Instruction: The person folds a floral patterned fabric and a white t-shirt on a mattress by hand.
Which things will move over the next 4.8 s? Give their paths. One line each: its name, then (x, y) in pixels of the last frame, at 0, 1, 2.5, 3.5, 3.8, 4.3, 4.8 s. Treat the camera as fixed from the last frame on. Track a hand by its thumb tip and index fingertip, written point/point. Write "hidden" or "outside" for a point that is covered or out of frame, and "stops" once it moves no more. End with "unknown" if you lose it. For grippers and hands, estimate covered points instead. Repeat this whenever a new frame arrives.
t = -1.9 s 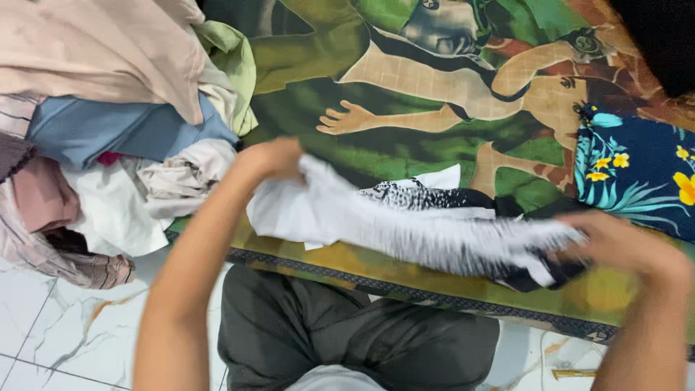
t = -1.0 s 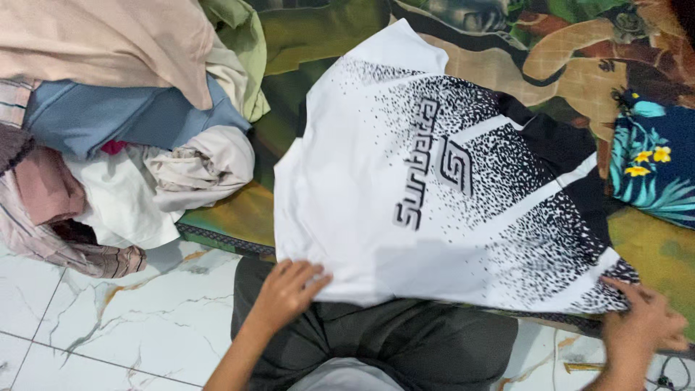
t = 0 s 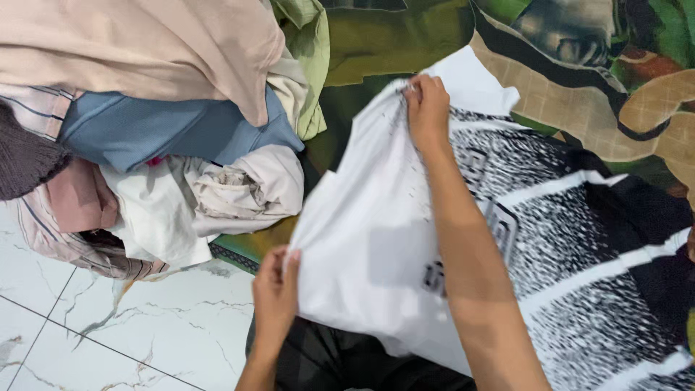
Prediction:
white and black speckled t-shirt: (491, 241) (475, 224) (464, 221) (455, 210) (463, 201) stops
left hand: (296, 252)/(295, 249) (480, 303)/(488, 268) (618, 383)/(624, 374) (507, 103)/(497, 95) (509, 92)/(500, 78) (533, 161)/(546, 126) (518, 214)/(534, 180)
right hand: (400, 93)/(405, 78) (672, 375)/(688, 382) outside/(689, 330) outside outside (553, 187)/(568, 158) (526, 237)/(553, 207)

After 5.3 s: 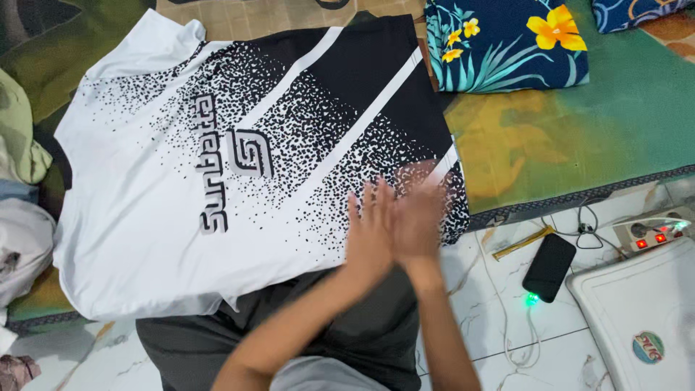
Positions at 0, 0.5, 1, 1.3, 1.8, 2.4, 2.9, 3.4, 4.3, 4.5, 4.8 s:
white and black speckled t-shirt: (258, 165) (258, 165) (269, 165) (260, 162) (251, 189) (251, 189) (277, 171) (259, 174) (270, 151) (281, 153) (271, 153)
left hand: (392, 226)/(381, 189) (211, 298)/(149, 314) (342, 280)/(331, 248) (342, 261)/(361, 242) (217, 249)/(199, 224) (54, 296)/(47, 297) (209, 315)/(213, 303) (83, 307)/(94, 287) (147, 186)/(103, 160) (264, 188)/(268, 167) (314, 206)/(281, 148)
right hand: (408, 204)/(419, 186) (478, 236)/(464, 229) (489, 225)/(484, 221) (489, 223)/(487, 223) (361, 245)/(372, 217) (192, 303)/(176, 268) (377, 265)/(373, 252) (473, 187)/(470, 186) (451, 112)/(457, 99) (433, 110)/(447, 108) (434, 109)/(445, 111)

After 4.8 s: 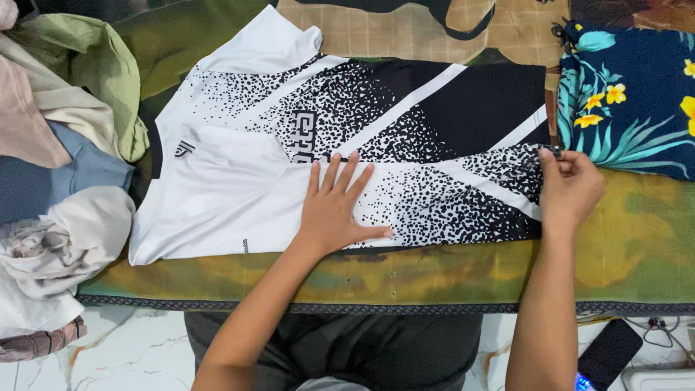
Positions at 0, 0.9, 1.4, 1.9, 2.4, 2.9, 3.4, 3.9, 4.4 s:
white and black speckled t-shirt: (350, 159) (358, 154) (357, 156) (355, 159) (368, 201) (363, 199) stops
left hand: (389, 232)/(370, 163) (378, 171)/(375, 163) (374, 159)/(372, 154) (261, 259)/(282, 223) (249, 299)/(266, 266) (412, 325)/(430, 284) (412, 279)/(417, 245) (419, 306)/(431, 247) (438, 318)/(457, 276)
right hand: (543, 152)/(555, 157) (478, 247)/(488, 226) (470, 256)/(472, 245) (544, 226)/(556, 231) (587, 296)/(603, 295) (383, 214)/(388, 208) (446, 206)/(447, 193) (466, 206)/(468, 205) (447, 200)/(450, 195)

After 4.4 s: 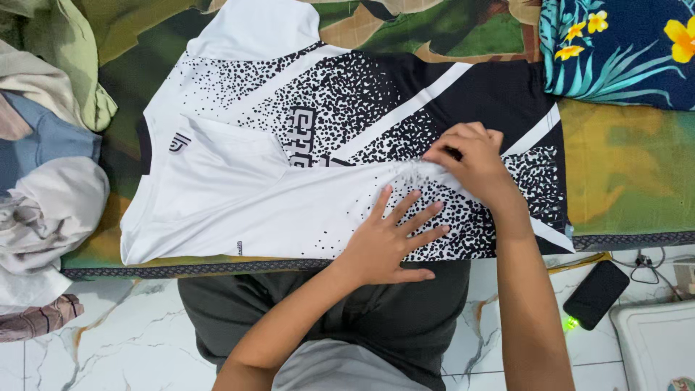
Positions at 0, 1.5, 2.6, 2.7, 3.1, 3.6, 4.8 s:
white and black speckled t-shirt: (347, 159) (345, 165) (348, 161) (346, 159) (346, 162) (337, 169) (337, 169)
left hand: (429, 270)/(446, 228) (451, 272)/(476, 200) (467, 258)/(482, 216) (473, 266)/(495, 225) (468, 268)/(491, 223) (452, 247)/(440, 164) (187, 250)/(133, 236)
right hand: (432, 153)/(435, 149) (545, 241)/(558, 244) (551, 205)/(565, 204) (527, 175)/(549, 178) (557, 152)/(571, 144) (526, 190)/(541, 158) (344, 209)/(348, 170)

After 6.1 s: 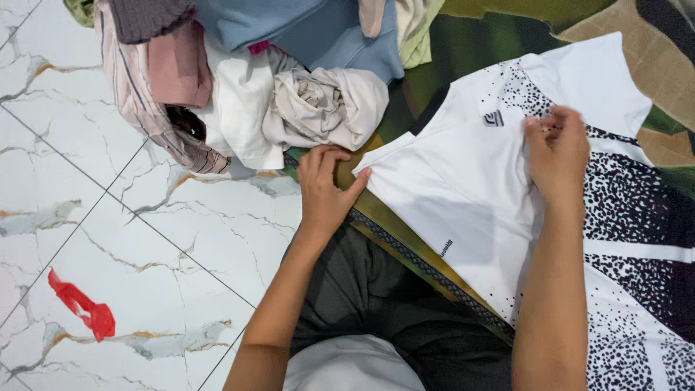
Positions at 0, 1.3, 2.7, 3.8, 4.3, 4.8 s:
white and black speckled t-shirt: (581, 223) (577, 224) (595, 237) (580, 224) stops
left hand: (368, 172)/(348, 166) (454, 209)/(449, 146) (397, 203)/(404, 194) (445, 202)/(447, 141) (562, 320)/(589, 273) (579, 215)/(613, 173)
right hand: (529, 123)/(552, 108) (510, 180)/(523, 182) (477, 242)/(481, 238) (653, 351)/(685, 329) (649, 357)/(693, 341) (654, 252)/(680, 225)

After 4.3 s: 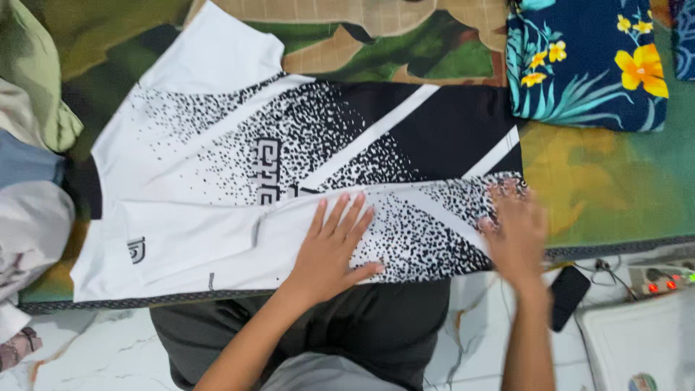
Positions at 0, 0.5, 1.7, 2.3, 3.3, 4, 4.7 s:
white and black speckled t-shirt: (313, 182) (313, 182) (322, 215) (319, 217) (316, 228) (312, 248) (315, 216)
left hand: (378, 261)/(370, 207) (344, 159)/(340, 108) (219, 250)/(215, 235) (404, 227)/(384, 166) (160, 258)/(157, 244) (171, 238)/(181, 230) (127, 145)/(122, 154)
right hand: (479, 220)/(493, 185) (423, 139)/(421, 105) (529, 236)/(530, 223) (458, 190)/(477, 155) (223, 242)/(245, 198) (166, 311)/(156, 305) (168, 326)/(148, 320)

